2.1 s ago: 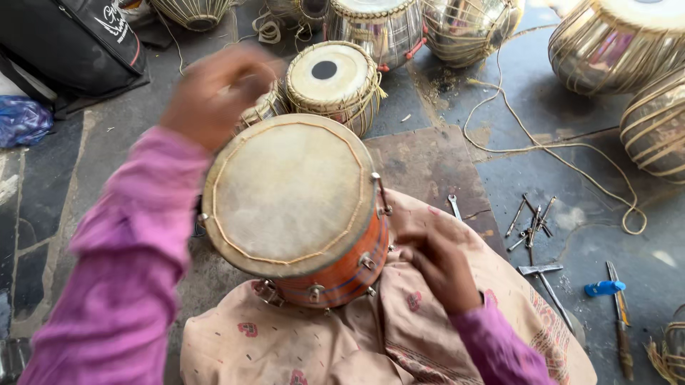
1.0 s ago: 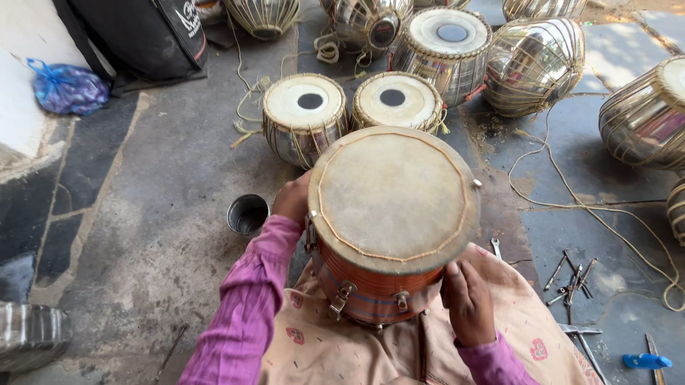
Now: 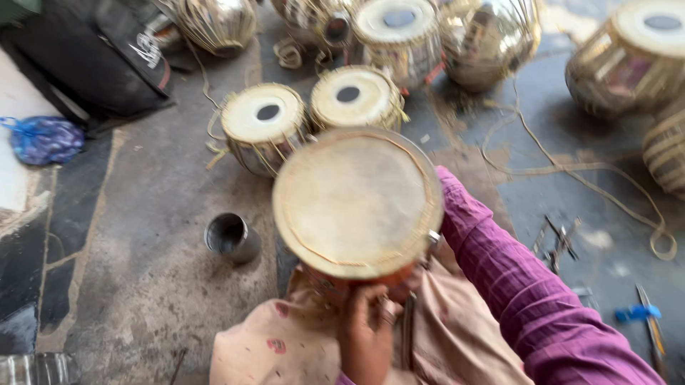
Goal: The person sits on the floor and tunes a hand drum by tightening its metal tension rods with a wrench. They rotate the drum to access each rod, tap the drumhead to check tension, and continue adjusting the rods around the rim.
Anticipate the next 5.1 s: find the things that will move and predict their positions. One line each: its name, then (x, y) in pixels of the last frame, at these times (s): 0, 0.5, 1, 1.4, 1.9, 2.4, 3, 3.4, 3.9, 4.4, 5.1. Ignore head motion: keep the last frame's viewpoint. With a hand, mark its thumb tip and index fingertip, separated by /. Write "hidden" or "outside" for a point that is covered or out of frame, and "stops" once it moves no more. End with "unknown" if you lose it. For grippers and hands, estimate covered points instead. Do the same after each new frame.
orange hand drum with metal tension rods: (359, 216) (339, 211) (344, 211) (344, 211) (343, 210) (343, 209) (355, 221) (364, 220) (320, 203) (343, 216) (333, 239)
left hand: (388, 300)/(381, 285) (521, 221)/(487, 176) (499, 250)/(470, 197) (491, 254)/(465, 201) (490, 253)/(464, 202) (489, 253)/(460, 202) (248, 182)/(234, 172) (289, 202)/(292, 200) (260, 124)/(267, 127) (352, 126)/(357, 126) (446, 178)/(385, 183)
right hand: (398, 150)/(394, 159) (417, 284)/(428, 272) (413, 275)/(414, 260) (413, 272)/(415, 254) (415, 268)/(413, 256) (414, 268)/(410, 255) (458, 228)/(453, 216) (425, 147)/(418, 141) (377, 159)/(376, 156) (358, 295)/(358, 247) (391, 222)/(395, 213)

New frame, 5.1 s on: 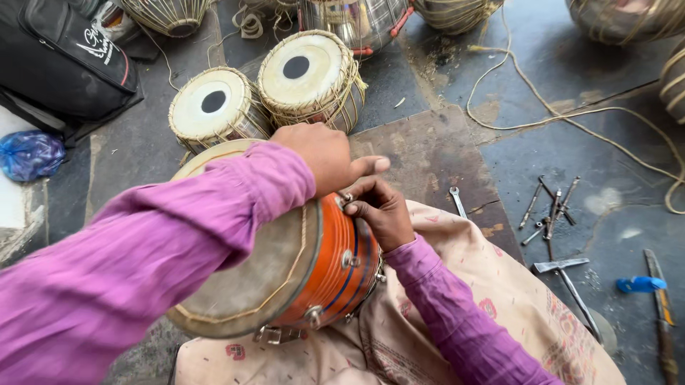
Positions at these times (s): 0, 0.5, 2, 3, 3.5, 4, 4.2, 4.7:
orange hand drum with metal tension rods: (273, 241) (266, 252) (286, 214) (240, 223) (234, 220) (241, 220) stops
small silver open-ended wrench: (459, 204) (459, 204) (383, 192) (350, 281) (349, 291) (393, 262) (408, 252) (354, 303)
left hand: (385, 161)/(325, 171) (358, 175)/(308, 182) (180, 219)/(201, 192) (382, 217)/(336, 207) (364, 236)/(332, 222) (352, 215)/(344, 217) (355, 227)/(338, 217) (354, 221)/(341, 216)
right hand: (348, 208)/(351, 198) (342, 210)/(341, 201) (397, 198)/(389, 195) (350, 283)/(341, 266) (342, 294)/(334, 281) (400, 193)/(398, 196) (422, 278)/(411, 267) (357, 319)/(347, 293)

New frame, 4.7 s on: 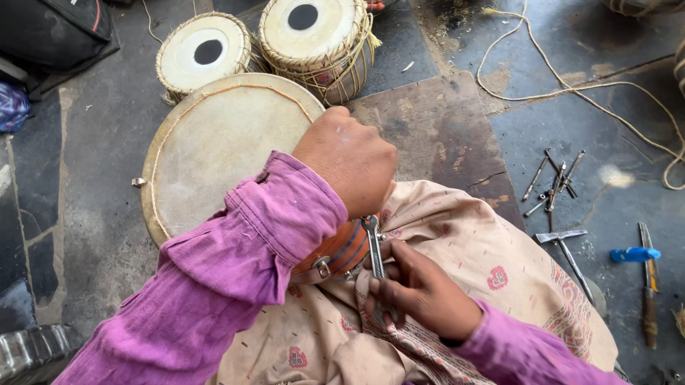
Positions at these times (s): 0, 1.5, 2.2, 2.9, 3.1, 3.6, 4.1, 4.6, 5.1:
orange hand drum with metal tension rods: (255, 178) (253, 174) (253, 173) (255, 175) (253, 173) (254, 174) (251, 173) (251, 176) (231, 192)
small silver open-ended wrench: (378, 267) (361, 267) (377, 251) (391, 236) (400, 243) (422, 260) (375, 266) (414, 249) (451, 233)
left hand: (377, 183)/(363, 178) (381, 170)/(374, 171) (397, 169)/(387, 177) (385, 168)/(377, 174) (389, 169)/(378, 176) (377, 170)/(371, 172) (376, 173)/(370, 174) (380, 175)/(370, 180) (307, 95)/(299, 98)
right hand: (375, 283)/(362, 258) (353, 278)/(347, 257) (437, 170)/(424, 166) (394, 246)/(385, 226) (422, 170)/(400, 168) (429, 280)/(414, 262) (374, 280)/(364, 256) (401, 168)/(401, 171) (453, 247)/(448, 206)

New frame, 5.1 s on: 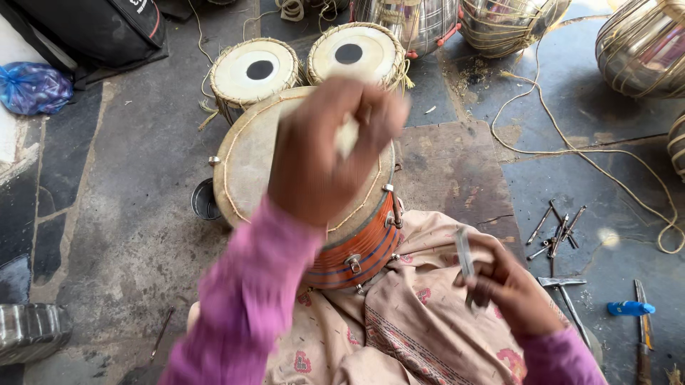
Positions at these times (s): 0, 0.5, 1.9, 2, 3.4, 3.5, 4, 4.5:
small silver open-ended wrench: (467, 265) (401, 264) (423, 279) (407, 273) (401, 274) (417, 256) (418, 205) (436, 257)
left hand: (395, 116)/(381, 118) (384, 220)/(377, 174) (379, 219)/(378, 186) (377, 221)/(378, 187) (377, 219)/(377, 183) (385, 219)/(381, 184) stops
right hand: (469, 278)/(465, 240) (400, 288)/(397, 255) (431, 293)/(420, 278) (409, 287)/(404, 277) (399, 281)/(390, 262) (414, 278)/(403, 262) (426, 178)/(411, 179) (451, 276)/(437, 267)

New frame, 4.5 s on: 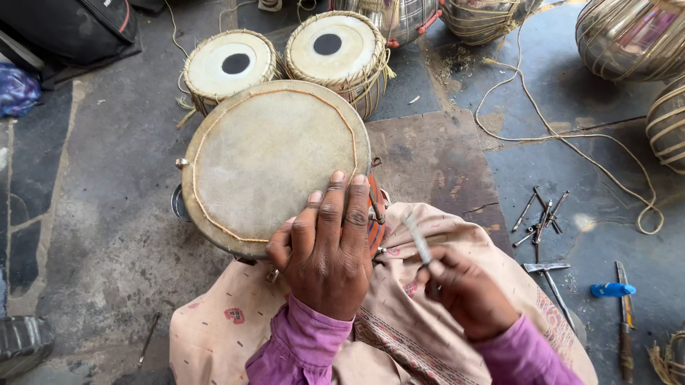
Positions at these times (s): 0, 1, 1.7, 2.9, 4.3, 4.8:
orange hand drum with metal tension rods: (283, 176) (280, 177) (282, 178) (268, 201) (280, 194) (281, 192)
small silver open-ended wrench: (422, 248) (399, 197) (416, 248) (384, 330) (415, 298) (370, 321)
left hand: (365, 214)/(356, 177) (367, 217)/(356, 183) (359, 212)/(356, 179) (340, 262)/(344, 232) (355, 272)/(347, 241) (341, 274)/(349, 245)
right hand: (437, 266)/(423, 258) (400, 176)/(394, 179) (437, 266)/(428, 245) (375, 360)/(370, 339) (417, 316)/(408, 296) (362, 310)/(350, 300)

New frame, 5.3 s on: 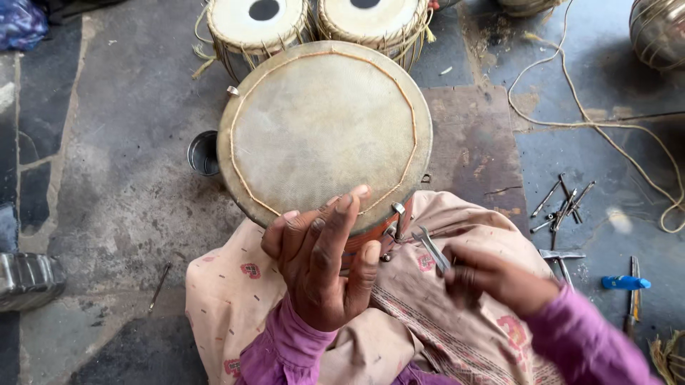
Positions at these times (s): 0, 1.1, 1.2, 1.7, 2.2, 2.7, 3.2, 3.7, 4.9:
orange hand drum with metal tension rods: (325, 148) (322, 144) (322, 145) (323, 144) (325, 141) (323, 145) (321, 143) (323, 147) (338, 152)
small silver open-ended wrench: (437, 255) (426, 246) (428, 264) (373, 280) (426, 234) (409, 277) (369, 278) (419, 243) (449, 142)
left hand: (370, 236)/(349, 195) (404, 224)/(395, 187) (401, 227)/(390, 189) (376, 221)/(387, 192) (389, 223)/(394, 197) (378, 221)/(385, 193) (379, 225)/(381, 196) (383, 225)/(382, 194) (193, 93)/(224, 40)
right hand: (449, 271)/(445, 282) (449, 252)/(451, 267) (451, 278)/(452, 288) (368, 286)/(369, 269) (434, 226)/(443, 244) (424, 294)/(409, 295) (366, 283)/(356, 281) (442, 243)/(442, 257) (434, 164)/(428, 165)

